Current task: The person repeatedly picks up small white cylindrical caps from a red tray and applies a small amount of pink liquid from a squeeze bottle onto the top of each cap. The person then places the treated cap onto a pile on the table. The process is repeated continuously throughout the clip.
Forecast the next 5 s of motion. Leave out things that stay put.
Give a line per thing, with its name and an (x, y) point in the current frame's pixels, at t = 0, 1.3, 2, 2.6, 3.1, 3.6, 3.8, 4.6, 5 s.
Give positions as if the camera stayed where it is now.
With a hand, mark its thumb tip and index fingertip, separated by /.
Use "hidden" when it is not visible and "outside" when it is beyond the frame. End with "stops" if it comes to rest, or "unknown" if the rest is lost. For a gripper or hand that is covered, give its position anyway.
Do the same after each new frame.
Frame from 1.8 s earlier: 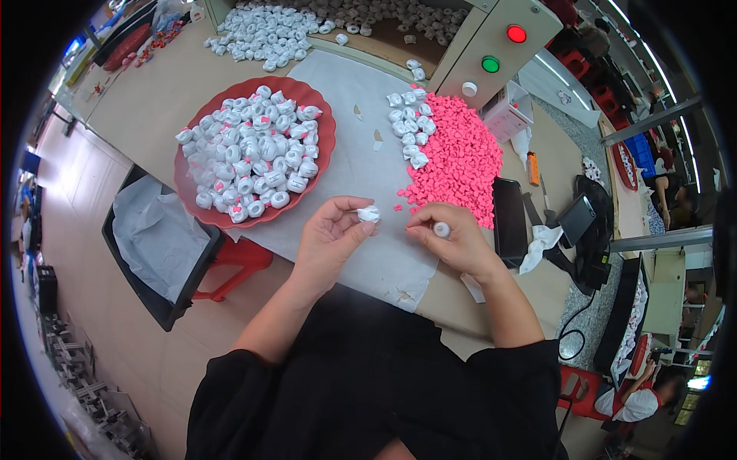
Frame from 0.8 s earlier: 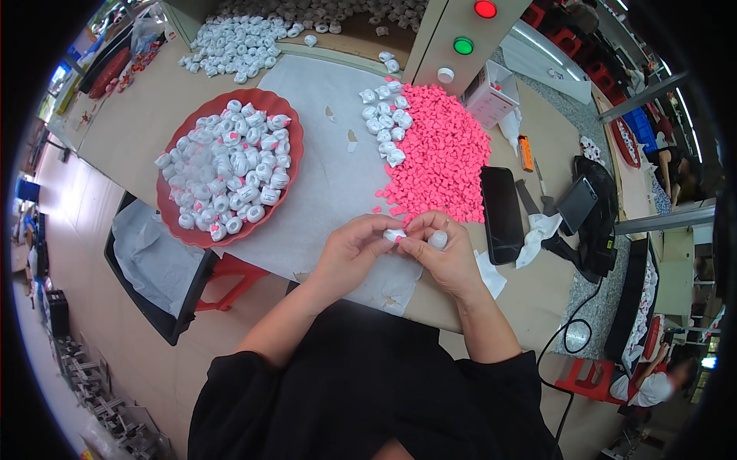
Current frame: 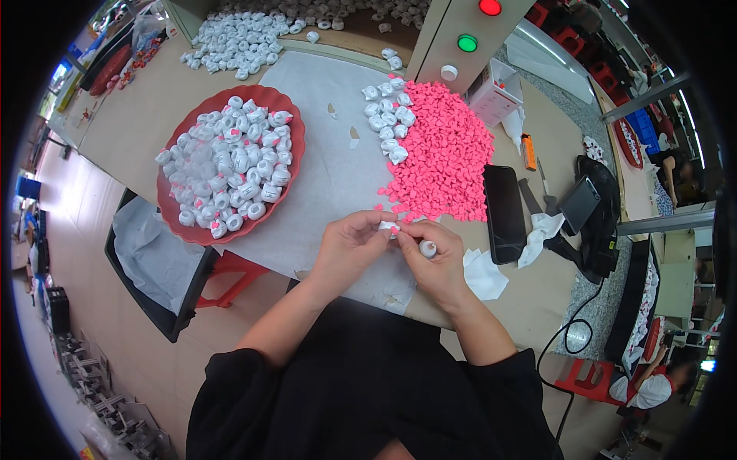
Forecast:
translucent squeeze bottle: (427, 248) (439, 233) (427, 249) (416, 265) (445, 244) (449, 231) (449, 230) (442, 220) (462, 208)
small white cap: (389, 228) (394, 225) (388, 222) (388, 229) (330, 196) hidden hidden hidden hidden
bunch of small white caps: (387, 116) (387, 116) (387, 116) (387, 116) (387, 116) (387, 116) (393, 130) (382, 169) (378, 165)
tiny pink piece: (394, 231) (399, 217) (394, 227) (393, 235) (339, 196) hidden hidden hidden hidden
left hand: (387, 232)/(398, 217) (386, 219)/(395, 211) (390, 232)/(397, 209) (387, 239)/(397, 215) (333, 205)/(330, 181) (400, 91)/(395, 82) (411, 96)/(402, 90) (382, 208)/(388, 183) (378, 236)/(387, 212)
right hand: (400, 238)/(400, 230) (409, 224)/(400, 226) (401, 235)/(399, 223) (398, 248)/(401, 230) (416, 236)/(425, 218) (451, 218)/(448, 210) (449, 218)/(443, 210) (452, 199)/(438, 192) (468, 205)/(464, 184)

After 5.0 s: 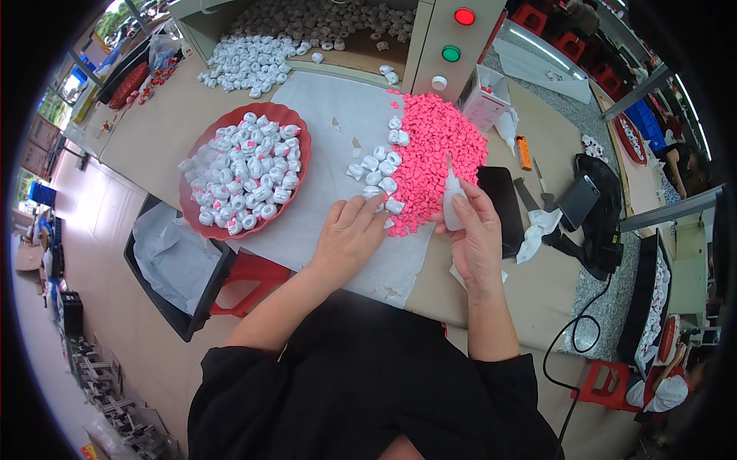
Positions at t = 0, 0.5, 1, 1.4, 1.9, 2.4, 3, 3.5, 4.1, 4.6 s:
translucent squeeze bottle: (454, 204) (471, 213) (448, 231) (445, 247) (442, 252) stops
left hand: (380, 235)/(387, 211) (380, 238)/(394, 219) (388, 245)/(385, 221) (389, 249)/(386, 220) (388, 248)/(383, 227) stops
right hand: (458, 199)/(456, 182) (470, 216)/(472, 201) (453, 231)/(450, 219) (438, 250)/(445, 234) (431, 256)/(443, 239) (428, 257)/(441, 240) (421, 260)/(438, 241) stops

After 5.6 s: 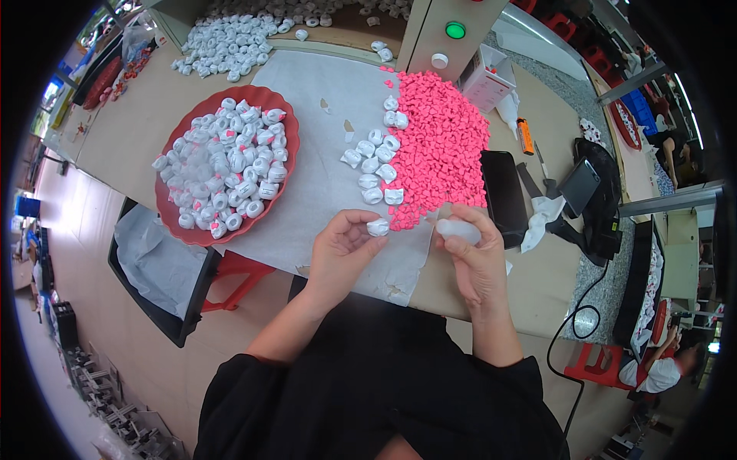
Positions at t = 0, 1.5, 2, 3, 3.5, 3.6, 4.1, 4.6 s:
translucent squeeze bottle: (458, 231) (443, 241) (436, 246) (430, 249) (422, 260) (422, 259) (437, 233) (441, 233)
small white cap: (378, 228) (387, 233) (390, 238) (385, 233) (385, 236) (385, 236) (389, 230) (393, 232)
left hand: (384, 241)/(377, 218) (388, 244)/(391, 220) (387, 249)/(390, 226) (385, 241)/(390, 224) (384, 242)/(390, 228) (383, 241)/(390, 227) stops
right hand: (450, 239)/(460, 214) (405, 242)/(408, 236) (403, 249)/(406, 242) (398, 241)/(397, 233) (398, 250)/(397, 237) (399, 248)/(397, 235) (405, 230)/(398, 226) (412, 232)/(403, 228)

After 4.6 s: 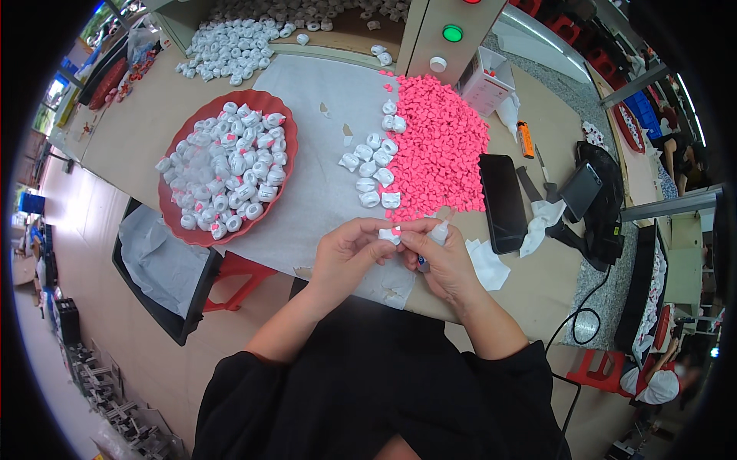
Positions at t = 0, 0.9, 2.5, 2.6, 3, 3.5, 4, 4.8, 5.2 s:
translucent squeeze bottle: (436, 237) (426, 257) (448, 234) (446, 236) (440, 241) stops
small white cap: (368, 199) (368, 199) (373, 228) stops
tiny pink piece: (397, 229) (390, 242) hidden hidden hidden hidden hidden hidden hidden
left hand: (387, 244)/(391, 227) (384, 245)/(391, 230) (376, 239)/(373, 214) stops
right hand: (408, 235)/(399, 231) (398, 248)/(395, 238) (437, 238)/(444, 217) (436, 240)/(444, 219) (428, 248)/(438, 228) (423, 248)/(436, 229) (417, 251)/(434, 231) stops

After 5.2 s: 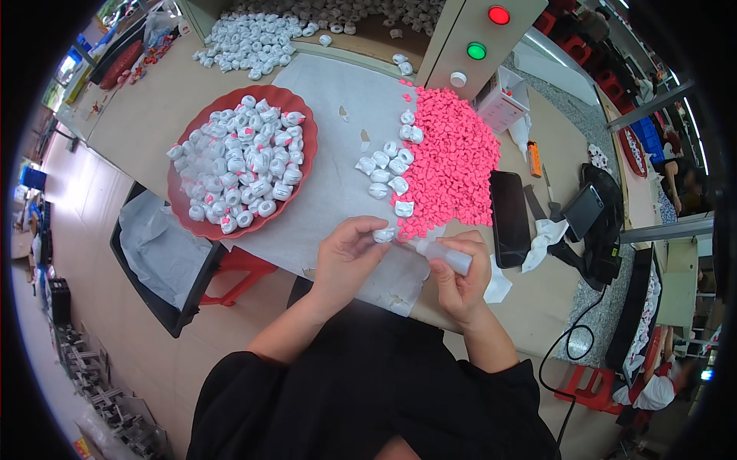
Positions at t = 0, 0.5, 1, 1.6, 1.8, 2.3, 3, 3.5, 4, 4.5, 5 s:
translucent squeeze bottle: (447, 256) (445, 256) (480, 231) (462, 229) (458, 241) (429, 243) (450, 236) (435, 247) (431, 247) (431, 249) (422, 258)
small white cap: (383, 235) (384, 235) (381, 230) (368, 205) (367, 207) (369, 210) (384, 222) (389, 233) stops
left hand: (385, 250)/(385, 224) (385, 249)/(386, 225) (385, 244)/(384, 219) (374, 218)/(369, 196) (372, 219)/(369, 197) (374, 222)/(371, 199) (385, 234)/(386, 212) (387, 244)/(393, 222) (386, 246)/(392, 226) stops
right hand: (428, 260)/(446, 242) (428, 260)/(445, 242) (482, 231)/(482, 218) (454, 234)/(462, 215) (438, 240)/(443, 227) (418, 246)/(416, 233) (419, 230)/(417, 224) (402, 241)/(404, 234) (399, 244)/(403, 235) (399, 245)/(401, 237) (397, 248)/(398, 238)

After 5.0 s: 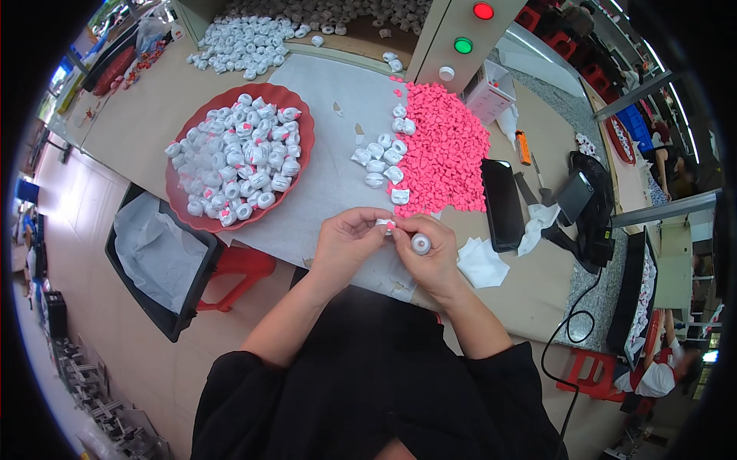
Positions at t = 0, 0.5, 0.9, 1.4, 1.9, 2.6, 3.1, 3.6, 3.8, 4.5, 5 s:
translucent squeeze bottle: (420, 243) (431, 225) (431, 224) (420, 245) (418, 248) (425, 248) (423, 251) (441, 213) (447, 213) (441, 225) (435, 232)
small white cap: (374, 179) (374, 179) (374, 179) (374, 179) (374, 179) (374, 179) (374, 179) (374, 179) (377, 179) (373, 216) (373, 217)
left hand: (384, 227)/(392, 216) (384, 216)/(389, 209) (383, 218)/(389, 212) (383, 229)/(389, 212) (385, 235)/(388, 217) (386, 237)/(389, 215) (389, 236)/(393, 216) (367, 195)/(371, 175) (373, 190)/(378, 170) (379, 228)/(374, 205) (378, 227)/(373, 208)
right hand: (395, 235)/(396, 224) (403, 218)/(396, 218) (403, 220)/(396, 219) (394, 235)/(396, 222) (395, 235)/(394, 223) (399, 236)/(399, 223) (398, 238)/(400, 224) (446, 207)/(443, 197) (449, 208)/(445, 195) (430, 226)/(441, 212) (424, 235)/(435, 222)

